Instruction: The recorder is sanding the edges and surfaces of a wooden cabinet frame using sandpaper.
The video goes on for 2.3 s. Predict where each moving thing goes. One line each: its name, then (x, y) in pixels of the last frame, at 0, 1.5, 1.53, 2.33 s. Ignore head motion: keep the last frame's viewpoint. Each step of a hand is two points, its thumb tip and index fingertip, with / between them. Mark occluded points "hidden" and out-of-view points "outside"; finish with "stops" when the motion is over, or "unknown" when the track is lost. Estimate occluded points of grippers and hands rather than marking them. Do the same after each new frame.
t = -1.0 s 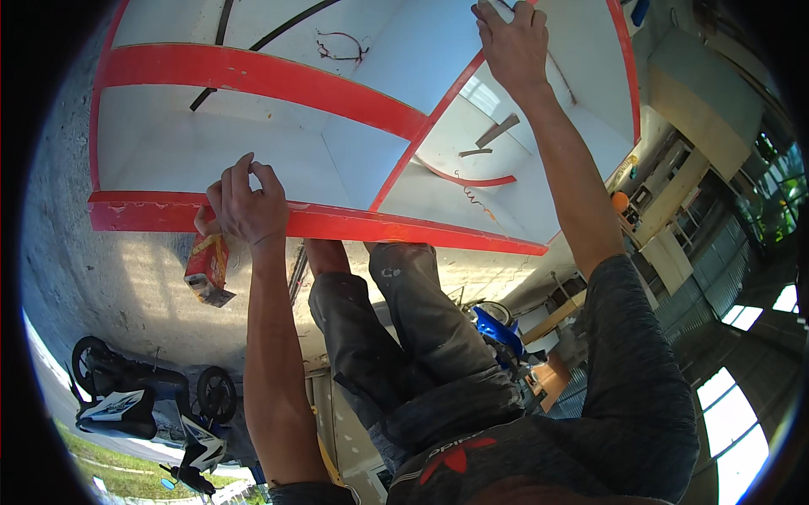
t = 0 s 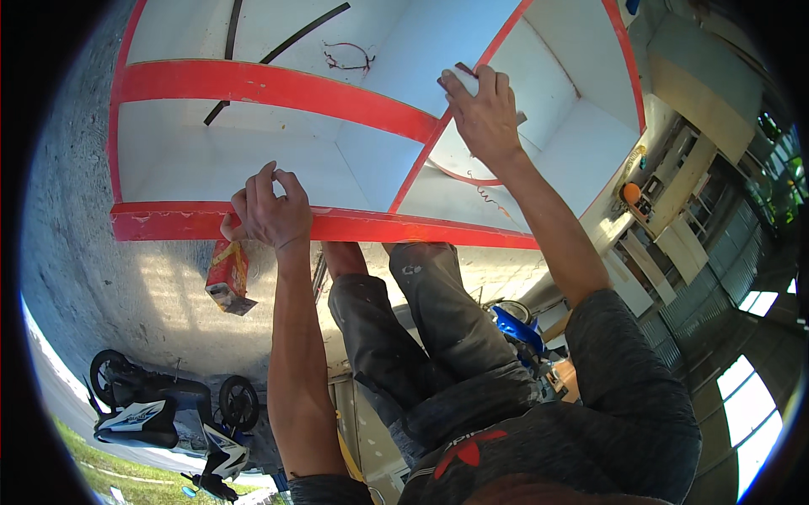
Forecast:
small white sanding block with sandpaper: (463, 81) (496, 22) (493, 23) (481, 35)
right hand: (453, 101)/(446, 79) (472, 57)/(465, 39) (481, 40)/(475, 21) (471, 49)/(465, 32)

